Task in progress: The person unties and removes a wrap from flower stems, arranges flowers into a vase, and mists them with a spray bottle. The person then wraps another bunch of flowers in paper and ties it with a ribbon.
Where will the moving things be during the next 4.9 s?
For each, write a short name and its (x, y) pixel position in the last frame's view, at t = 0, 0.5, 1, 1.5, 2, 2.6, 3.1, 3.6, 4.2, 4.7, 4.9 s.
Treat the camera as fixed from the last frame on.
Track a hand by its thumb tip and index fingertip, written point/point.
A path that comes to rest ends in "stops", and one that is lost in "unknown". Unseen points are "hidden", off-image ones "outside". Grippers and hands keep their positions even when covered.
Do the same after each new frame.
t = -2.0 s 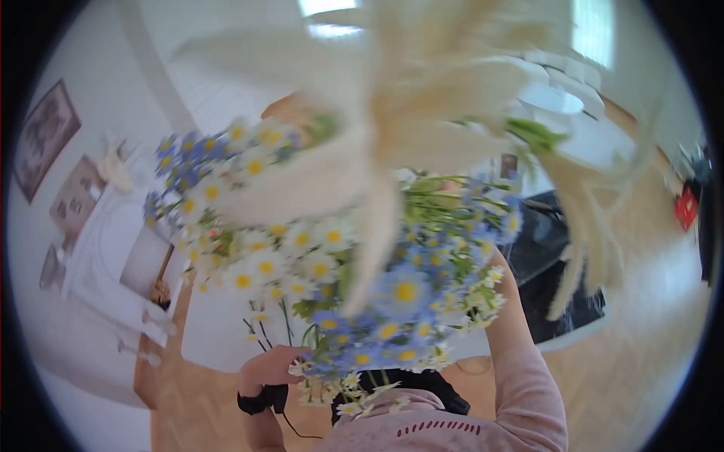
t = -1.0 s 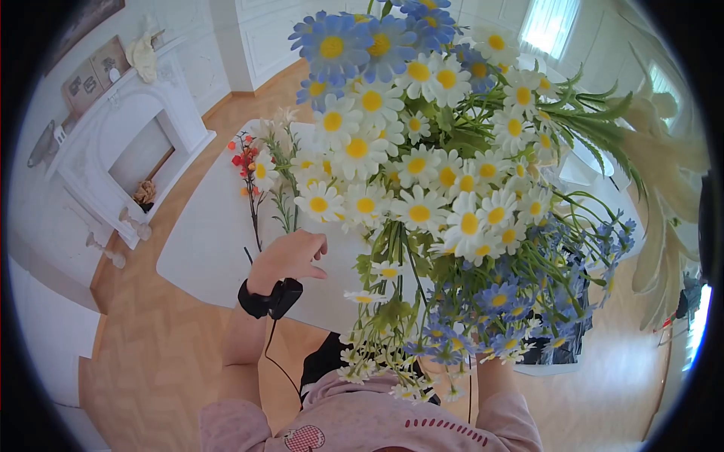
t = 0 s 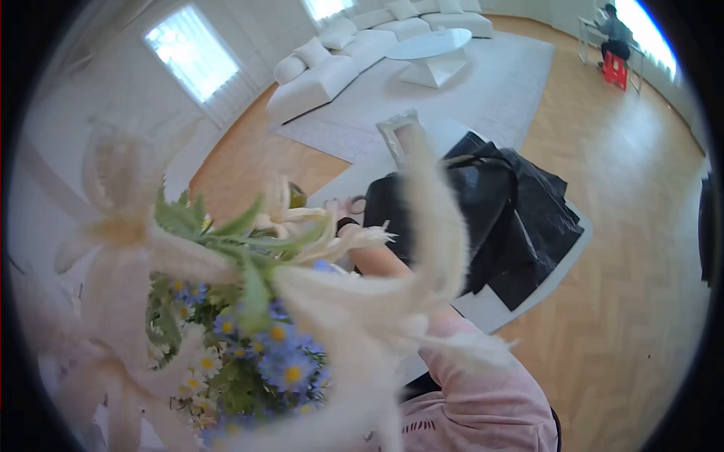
green spray bottle: (295, 195) (295, 195) (295, 195) (295, 195) (295, 195) (297, 207) (292, 176) hidden hidden hidden hidden
textured silver vase: hidden (295, 268) (295, 268) (295, 268) (295, 268) (295, 268) hidden hidden hidden (237, 292) (240, 287)
daisy and lily bouquet: (232, 322) (232, 322) (232, 322) (232, 322) (232, 322) (232, 322) (232, 322) (232, 322) (232, 322) (267, 350) (264, 340)
left hand: (270, 271)/(258, 259) (301, 282)/(291, 267) (285, 279)/(276, 263) (267, 271)/(262, 255) (259, 270)/(255, 254) (213, 253)/(209, 238) (259, 274)/(257, 256) (272, 362)/(264, 346) (265, 378)/(242, 362) (269, 330)/(217, 313) (271, 321)/(216, 311)
right hand: (320, 220)/(322, 213) (318, 219)/(319, 201) (302, 192)/(299, 167) (276, 186)/(274, 171) (279, 193)/(278, 183) (270, 210)/(271, 202) (289, 192)/(303, 176) (333, 251)/(335, 215) (251, 349)/(234, 321) (232, 378)/(214, 356) (230, 381)/(213, 360)

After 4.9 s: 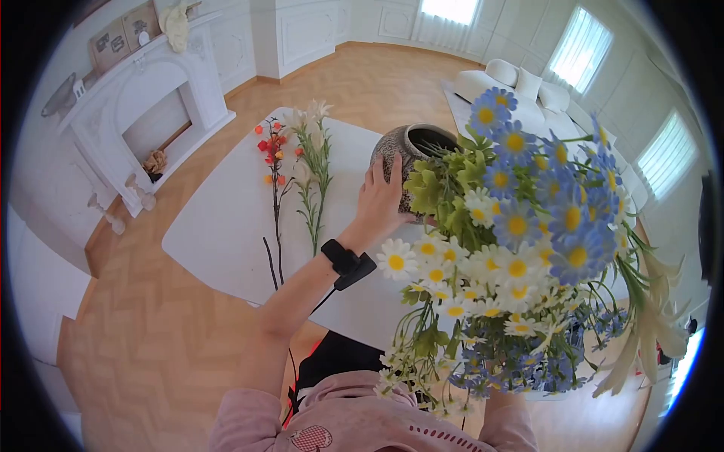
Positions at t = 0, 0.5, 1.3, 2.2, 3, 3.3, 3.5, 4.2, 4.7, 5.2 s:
textured silver vase: (407, 160) (379, 141) (387, 130) (373, 122) (370, 128) stops
daisy and lily bouquet: (520, 249) (483, 225) (363, 167) (344, 181) (354, 171) stops
black wrapping paper sheet: (530, 290) (530, 290) (530, 290) (530, 290) (530, 290) (530, 290) (520, 282) (541, 259) (614, 234) (486, 331)
left hand: (412, 214)/(394, 152) (392, 194)/(384, 154) (437, 167)/(442, 140) (268, 212)/(269, 199) (321, 233)/(321, 222) (302, 246)/(300, 231) (311, 246)/(310, 232) (338, 255)/(335, 244) (352, 248)/(352, 235) (349, 204)/(350, 184)
right hand: (306, 207)/(313, 172) (315, 201)/(322, 168) (463, 144)/(476, 128) (399, 218)/(415, 201) (490, 379)/(498, 350) (555, 285)/(561, 276) (546, 253)/(555, 246) (577, 215)/(580, 214) (675, 204)/(671, 203) (490, 248)/(495, 240)

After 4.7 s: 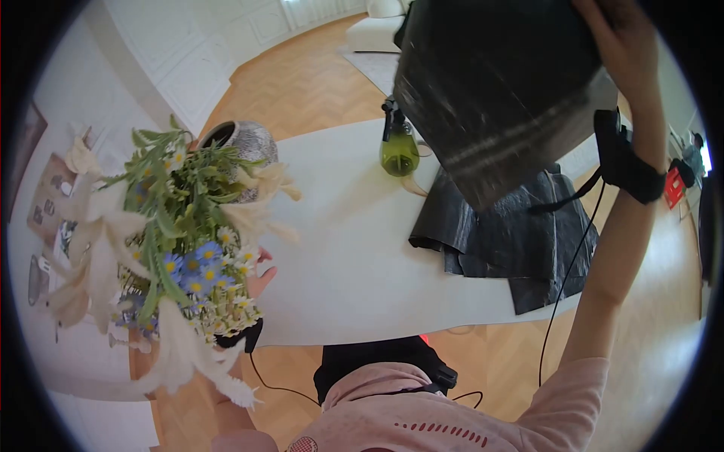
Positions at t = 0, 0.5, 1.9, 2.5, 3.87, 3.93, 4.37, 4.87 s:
green spray bottle: (398, 149) (398, 149) (398, 149) (412, 125) (436, 120) stops
black wrapping paper sheet: (498, 90) (421, 292) (379, 272) stops
left hand: (273, 271)/(266, 260) (248, 236)/(237, 220) (258, 291)/(254, 262) (237, 280)/(225, 267) (201, 260)/(203, 258) (192, 262)/(194, 260) (113, 305)/(114, 303) unknown
right hand: outside (363, 207)/(369, 194) (416, 188)/(430, 134) (399, 121)/(417, 106) (402, 226)/(398, 194) (399, 234)/(393, 201) (423, 250)/(417, 216) (435, 279)/(433, 239)

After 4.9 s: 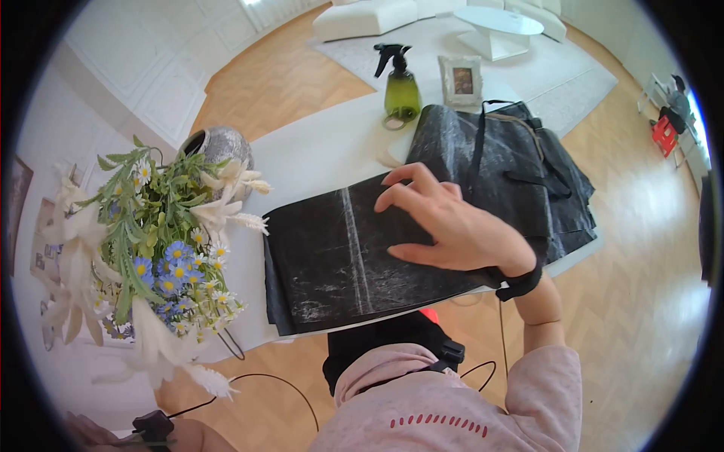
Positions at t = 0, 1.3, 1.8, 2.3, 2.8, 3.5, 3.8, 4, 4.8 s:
cream flower stems with green leaves: hidden (326, 173) (334, 172) (336, 168) stops
right hand: (402, 247)/(392, 207) (334, 187)/(345, 190) (337, 198)/(349, 201) (342, 192)/(349, 194) (334, 194)/(354, 197) (339, 201)/(355, 193) stops

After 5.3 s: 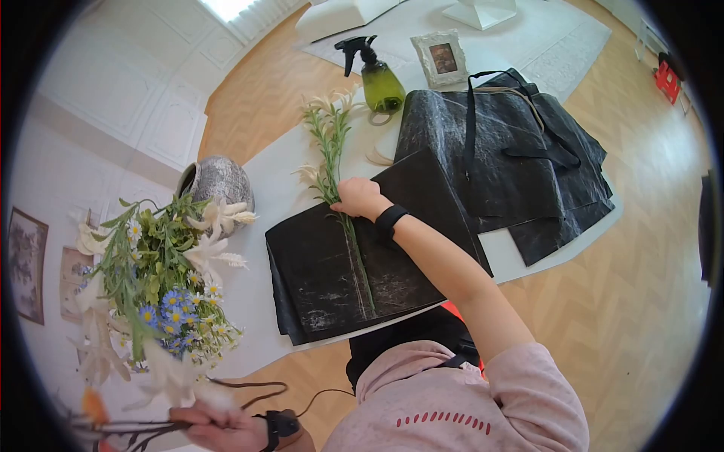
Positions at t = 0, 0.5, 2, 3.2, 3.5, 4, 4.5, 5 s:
black wrapping paper sheet: (368, 252) (368, 252) (368, 252) (357, 261) (344, 263) stops
cream flower stems with green leaves: (331, 172) (336, 160) (331, 170) (339, 161) (341, 157) (337, 148) stops
red and orange flower branches: (124, 427) (356, 122) (312, 157) (317, 150) (316, 152) (308, 149) stops
left hand: (189, 429)/(202, 418) (338, 310)/(348, 313) (336, 201)/(326, 217) (354, 197)/(343, 196) (356, 200)/(345, 196) (347, 203)/(346, 192) (328, 186)/(345, 202) (335, 204)/(340, 213)
right hand: (334, 209)/(347, 198) (333, 208)/(341, 195) (388, 192)/(385, 181) (378, 195)/(384, 176) (350, 191)/(361, 196) (336, 185)/(342, 179) (333, 190)/(345, 175) (336, 199)/(354, 171)

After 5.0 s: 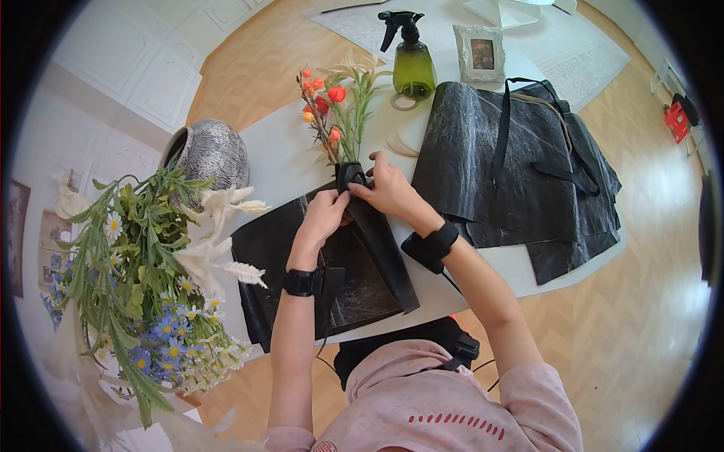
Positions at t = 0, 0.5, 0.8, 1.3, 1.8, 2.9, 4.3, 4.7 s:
black wrapping paper sheet: (347, 260) (341, 259) (338, 262) (333, 265) (328, 270) (315, 275) (346, 269) (332, 273)
left hand: (348, 192)/(351, 201) (336, 185)/(334, 201) (342, 197)/(339, 208) (324, 194)/(307, 183) (289, 240)/(294, 230) (305, 293)/(305, 261) (354, 213)/(346, 192) (315, 309)/(309, 283)
right hand: (352, 188)/(374, 158) (346, 179)/(370, 162) (342, 197)/(361, 186) (347, 201)/(365, 184) (356, 199)/(367, 181) (362, 197)/(371, 177) (352, 192)/(373, 170) (359, 188)/(367, 183)

